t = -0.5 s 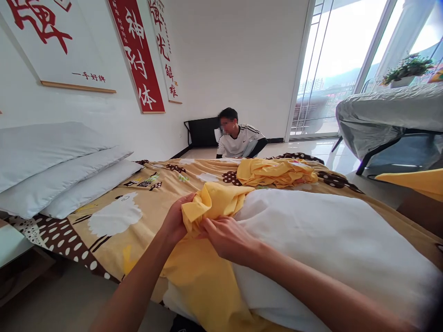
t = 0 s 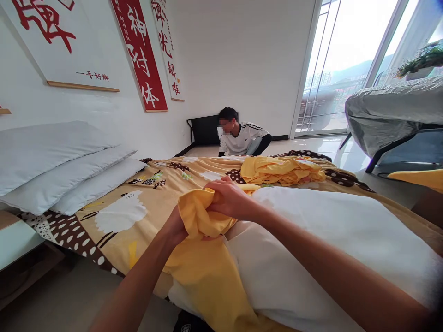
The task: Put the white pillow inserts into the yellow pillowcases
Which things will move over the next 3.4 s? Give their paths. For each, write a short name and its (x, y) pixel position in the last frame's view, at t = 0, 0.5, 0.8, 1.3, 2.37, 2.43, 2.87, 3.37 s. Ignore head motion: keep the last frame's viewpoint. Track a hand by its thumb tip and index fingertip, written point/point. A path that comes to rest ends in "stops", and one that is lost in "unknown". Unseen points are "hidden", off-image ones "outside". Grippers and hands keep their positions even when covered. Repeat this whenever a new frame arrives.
yellow pillowcase with rabbit and carrot print: (206, 251) (201, 251) (202, 249) (202, 250) (201, 208) (201, 207) (201, 206) (198, 199)
left hand: (203, 200)/(201, 202) (201, 205)/(191, 201) (194, 195)/(190, 197) (207, 193)/(201, 194) (184, 147)/(180, 152) (189, 147)/(184, 151) (189, 156)/(186, 157) (176, 146)/(174, 149)
right hand: (205, 205)/(208, 202) (204, 205)/(206, 203) (205, 197)/(215, 204) (204, 187)/(211, 194) (241, 173)/(252, 177) (247, 178)/(259, 177) (244, 181)/(248, 182) (261, 174)/(265, 173)

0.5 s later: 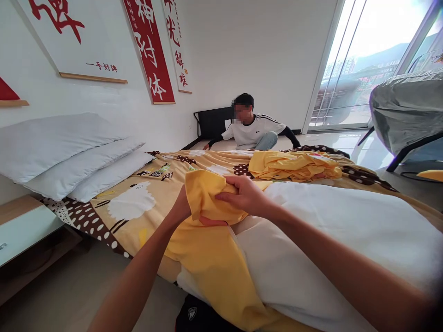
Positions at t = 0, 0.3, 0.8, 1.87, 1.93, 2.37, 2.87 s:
yellow pillowcase with rabbit and carrot print: (211, 242) (212, 240) (212, 241) (210, 200) (210, 199) (210, 198) (206, 191)
left hand: (211, 197)/(200, 193) (204, 187)/(200, 189) (218, 185)/(212, 186) (195, 137)/(190, 143) (200, 137)/(194, 142) (199, 148)/(195, 149) (186, 137)/(183, 141)
right hand: (215, 197)/(216, 195) (216, 189)/(226, 197) (215, 179)/(222, 186) (253, 166)/(264, 170) (259, 172)/(272, 171) (255, 175)/(258, 176) (273, 168)/(277, 167)

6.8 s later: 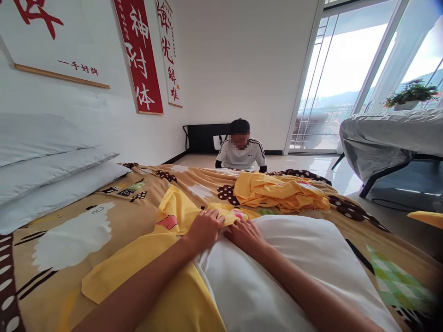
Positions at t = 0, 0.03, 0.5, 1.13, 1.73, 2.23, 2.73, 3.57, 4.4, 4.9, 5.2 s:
yellow pillowcase with rabbit and carrot print: (170, 249) (168, 250) (156, 252) (162, 253) (165, 245) (181, 240) (170, 226) (106, 283) (129, 269) (131, 267) (144, 251)
white pillow insert with dark patch: (287, 272) (286, 273) (278, 274) (287, 275) stops
left hand: (218, 227)/(221, 226) (217, 228)/(220, 228) (222, 236)/(222, 235) (240, 228)/(241, 227) (241, 261)/(239, 262) (174, 192)/(167, 189) (142, 177)/(144, 180) outside/(45, 191) unknown
right hand: (226, 232)/(229, 232) (227, 232)/(229, 231) (256, 235)/(253, 222) (242, 243)/(240, 247) (232, 205)/(233, 196) (235, 228)/(239, 231) (261, 207)/(271, 214) (293, 218)/(331, 224) (309, 207)/(307, 215) (305, 195)/(304, 195) (297, 184)/(294, 191)

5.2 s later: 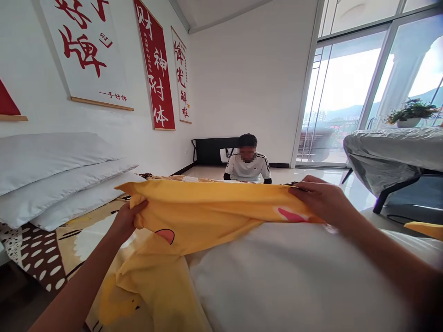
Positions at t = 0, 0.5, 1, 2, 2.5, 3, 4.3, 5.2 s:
yellow pillowcase with rabbit and carrot print: (180, 235) (189, 234) (195, 247) (195, 234) (191, 243) (184, 251) (196, 254) (197, 247)
white pillow insert with dark patch: (298, 279) (298, 279) (298, 279) (294, 281) (292, 283) (299, 294) hidden (315, 206)
left hand: (150, 202)/(149, 199) (172, 198)/(169, 201) (232, 225)/(235, 213) (264, 223)/(266, 224) (222, 240)/(219, 243) (223, 261)/(230, 260) (259, 265)/(257, 268) (245, 273)/(255, 260)
right hand: (289, 190)/(289, 196) (270, 199)/(269, 205) (268, 207)/(266, 208) unknown

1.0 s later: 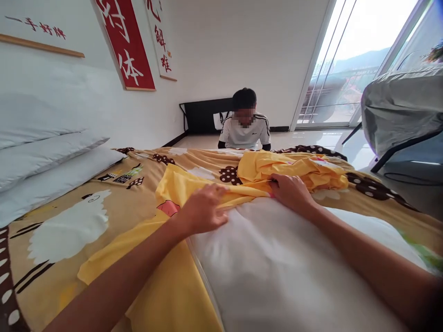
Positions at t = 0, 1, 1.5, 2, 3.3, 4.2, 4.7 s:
yellow pillowcase with rabbit and carrot print: (173, 244) (171, 229) (164, 243) (137, 278) (165, 268) (164, 262) (294, 141)
white pillow insert with dark patch: (294, 267) (297, 272) (299, 276) (311, 294) hidden hidden (254, 260)
left hand: (222, 212)/(228, 195) (270, 209)/(271, 208) (209, 234)/(205, 238) (203, 290)/(215, 285) (263, 285)/(259, 283) (241, 297)/(257, 274) outside/(262, 295)

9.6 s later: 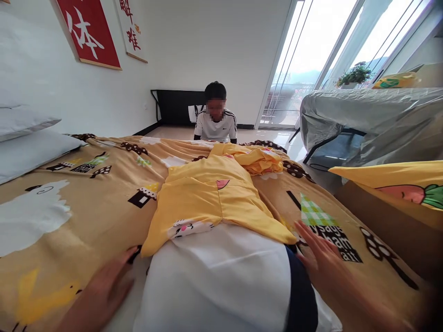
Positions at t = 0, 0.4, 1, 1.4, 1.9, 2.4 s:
white pillow insert with dark patch: (225, 277) (226, 265) (217, 257) (222, 264) (222, 266) (224, 235)
left hand: (134, 274)/(139, 247) (140, 295)/(144, 261) (208, 227)/(204, 240) (217, 229)/(220, 231) (224, 226)/(219, 235) (221, 204)/(214, 214)
right hand: (294, 250)/(291, 226) (302, 261)/(284, 239) (223, 227)/(223, 235) (222, 237)/(226, 246) (251, 250)/(241, 231) (201, 267)/(209, 229)

